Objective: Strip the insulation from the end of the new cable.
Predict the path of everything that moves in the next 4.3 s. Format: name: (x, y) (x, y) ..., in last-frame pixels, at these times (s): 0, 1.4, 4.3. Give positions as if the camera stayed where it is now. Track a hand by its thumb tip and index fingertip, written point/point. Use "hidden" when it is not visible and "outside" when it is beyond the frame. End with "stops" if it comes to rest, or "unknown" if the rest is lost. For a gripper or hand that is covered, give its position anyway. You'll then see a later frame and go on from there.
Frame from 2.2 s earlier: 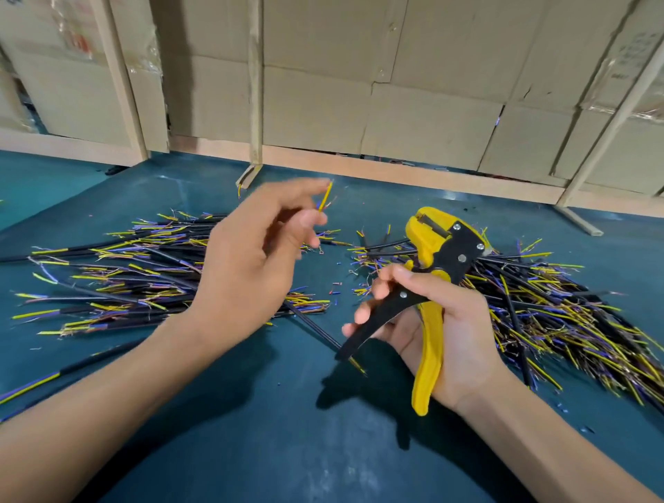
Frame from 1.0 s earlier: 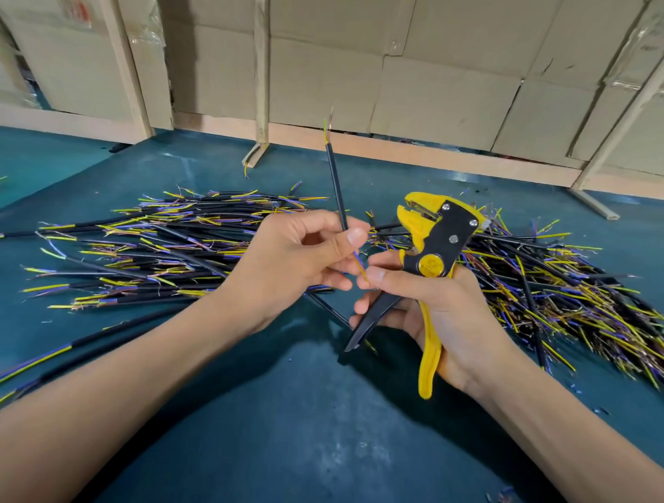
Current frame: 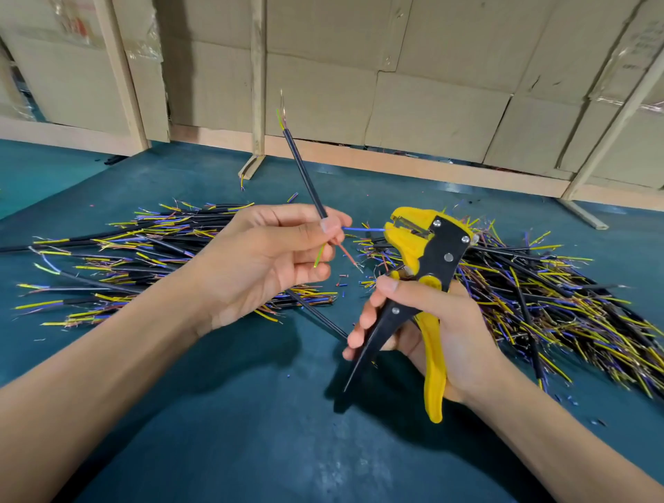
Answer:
yellow and black wire stripper: (425, 285) (418, 295) (421, 301)
short black three-core cable: (309, 187) (307, 174) (292, 195)
left hand: (335, 230)/(352, 232) (335, 228)/(347, 230) (347, 224)/(362, 220)
right hand: (371, 288)/(368, 308) (368, 320)/(369, 332) (367, 341)/(374, 343)

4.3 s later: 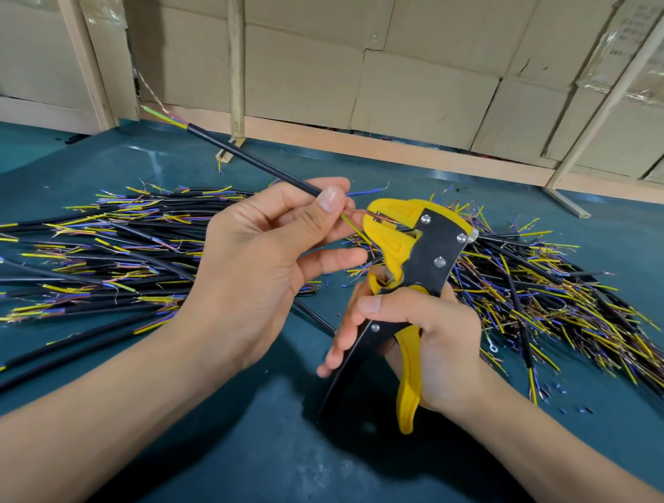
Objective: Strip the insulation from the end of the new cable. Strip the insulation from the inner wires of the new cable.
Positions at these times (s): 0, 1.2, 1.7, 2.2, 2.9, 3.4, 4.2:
yellow and black wire stripper: (412, 288) (431, 239) (467, 223) (427, 243) (449, 234) (432, 244) (383, 276)
short black three-core cable: (313, 316) (303, 309) (242, 156) (298, 185) (312, 199) (272, 190) (261, 175)
left hand: (331, 203)/(347, 199) (306, 311)/(309, 308) (238, 151)/(253, 155) (319, 203)/(319, 197) (339, 256)/(357, 248) (314, 210)/(329, 214) (321, 201)/(334, 213)
right hand: (352, 333)/(360, 335) (414, 210)/(374, 202) (397, 241)/(399, 242) (349, 277)/(354, 262) (377, 252)/(384, 242) (365, 257)/(367, 263) (319, 303)/(323, 310)

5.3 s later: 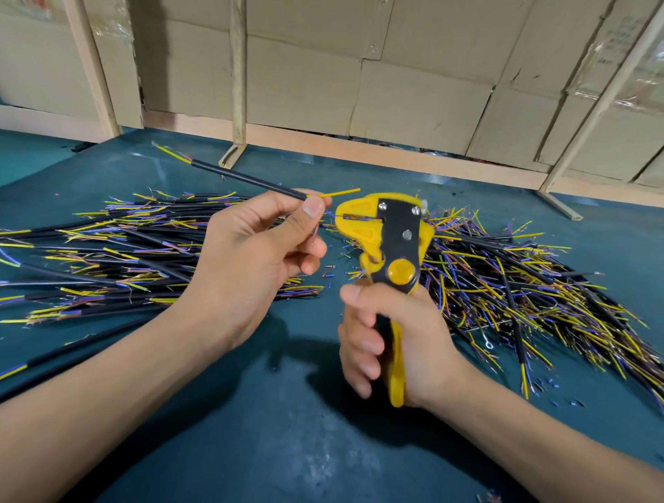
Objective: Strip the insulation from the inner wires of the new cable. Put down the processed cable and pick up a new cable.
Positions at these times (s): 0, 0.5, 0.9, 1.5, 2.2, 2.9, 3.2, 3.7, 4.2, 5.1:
yellow and black wire stripper: (397, 273) (380, 280) (380, 278) (381, 279) (382, 266) (386, 266) (405, 259) (432, 248) (471, 238) (455, 242)
short black three-core cable: (254, 181) (236, 197) (235, 210) (241, 222) (199, 135) hidden hidden hidden hidden hidden
short black three-core cable: hidden hidden hidden hidden hidden hidden hidden (356, 260) (331, 239) (313, 333)
left hand: (320, 210)/(332, 218) (310, 194)/(319, 193) (312, 203)/(314, 197) (317, 207)/(321, 203) (296, 130)/(290, 148) (286, 278)/(281, 274) (309, 228)/(306, 231) (356, 258)/(367, 218) (307, 240)/(317, 228) (360, 308)/(359, 298)
right hand: (339, 294)/(367, 320) (328, 303)/(318, 315) (327, 301)/(323, 311) (327, 301)/(327, 315) (337, 270)/(330, 290) (342, 288)/(335, 301) (362, 272)/(352, 286) (371, 270)/(362, 250) (396, 249)/(407, 238) (376, 263)/(391, 242)

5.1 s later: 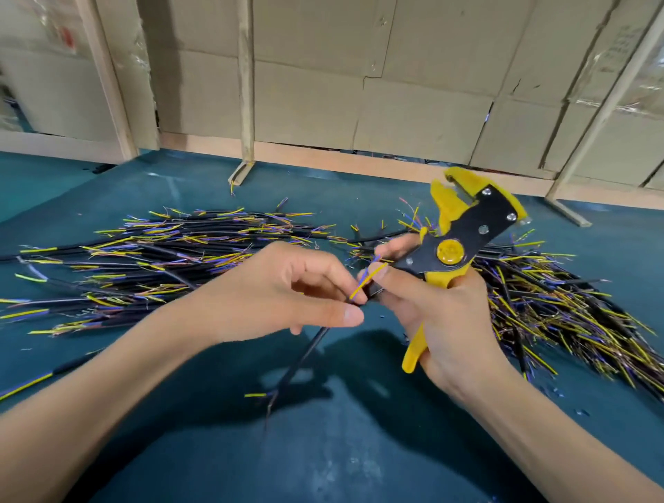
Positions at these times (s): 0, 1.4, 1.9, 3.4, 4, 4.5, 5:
yellow and black wire stripper: (448, 253) (386, 290) (394, 283) (393, 285) (396, 284) (386, 283) (439, 264)
short black three-core cable: (314, 342) (282, 226) (279, 221) (277, 235) (283, 236) (337, 151) hidden
short black three-core cable: hidden (299, 281) (299, 281) (299, 281) (299, 281) (299, 281) (318, 281)
left hand: (358, 318)/(358, 308) (317, 219)/(310, 237) (320, 215)/(309, 236) (308, 222)/(305, 229) (312, 230)/(307, 232) (366, 162)/(376, 151) (324, 281)/(326, 281)
right hand: (373, 275)/(388, 254) (338, 320)/(341, 328) (356, 328)/(364, 335) (355, 319)/(345, 323) (365, 322)/(359, 331) (352, 304)/(342, 316) (397, 264)/(381, 280)

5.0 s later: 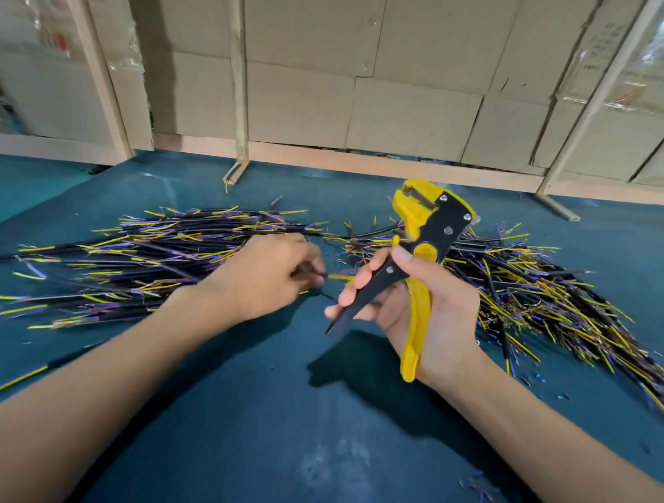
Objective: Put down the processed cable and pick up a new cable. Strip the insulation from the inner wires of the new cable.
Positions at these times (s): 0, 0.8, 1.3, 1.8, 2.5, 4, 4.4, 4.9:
yellow and black wire stripper: (421, 255) (429, 245) (416, 251) (380, 276) (390, 274) (383, 281) stops
short black three-core cable: (306, 273) (303, 257) (296, 237) (273, 214) (277, 223) (288, 224) (287, 229) (290, 230)
left hand: (316, 275)/(318, 276) (338, 249)/(343, 251) (338, 246)/(337, 253) (311, 207)/(326, 206) (319, 212)/(330, 213) (299, 238)/(287, 254) (301, 240)/(290, 257) (304, 241)/(297, 258)
right hand: (382, 255)/(367, 272) (370, 256)/(374, 249) (357, 265)/(364, 255) (333, 292)/(327, 302) (340, 297)/(345, 312) (346, 307)/(339, 317) (344, 309)/(344, 323) (349, 315)/(346, 328)

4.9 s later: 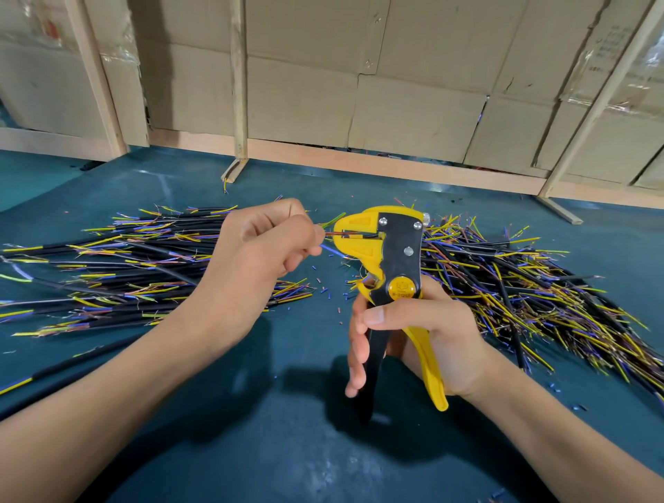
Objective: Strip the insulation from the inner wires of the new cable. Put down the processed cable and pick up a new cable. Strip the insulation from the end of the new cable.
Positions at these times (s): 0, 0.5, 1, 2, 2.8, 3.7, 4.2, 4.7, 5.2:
yellow and black wire stripper: (398, 288) (409, 276) (382, 283) (431, 256) (471, 245) (438, 257) (407, 272) (399, 285) (406, 285)
short black three-core cable: (316, 234) (317, 229) (461, 173) hidden hidden hidden hidden hidden hidden
short black three-core cable: hidden hidden hidden (348, 259) (330, 245) (311, 209) (276, 190) (279, 189) (284, 196)
left hand: (314, 243)/(307, 261) (320, 237)/(314, 253) (498, 184)/(497, 160) (357, 259)/(358, 223) (296, 251)/(303, 242) (339, 259)/(352, 245) (308, 216)/(321, 216) (318, 214)/(334, 211) (330, 225)/(348, 223)
right hand: (361, 322)/(357, 336) (374, 317)/(379, 331) (344, 298)/(343, 318) (365, 276)/(366, 258) (402, 244)/(415, 240) (375, 267)/(387, 262) (352, 289)/(352, 297) (346, 305)/(349, 306) (355, 309)/(357, 309)

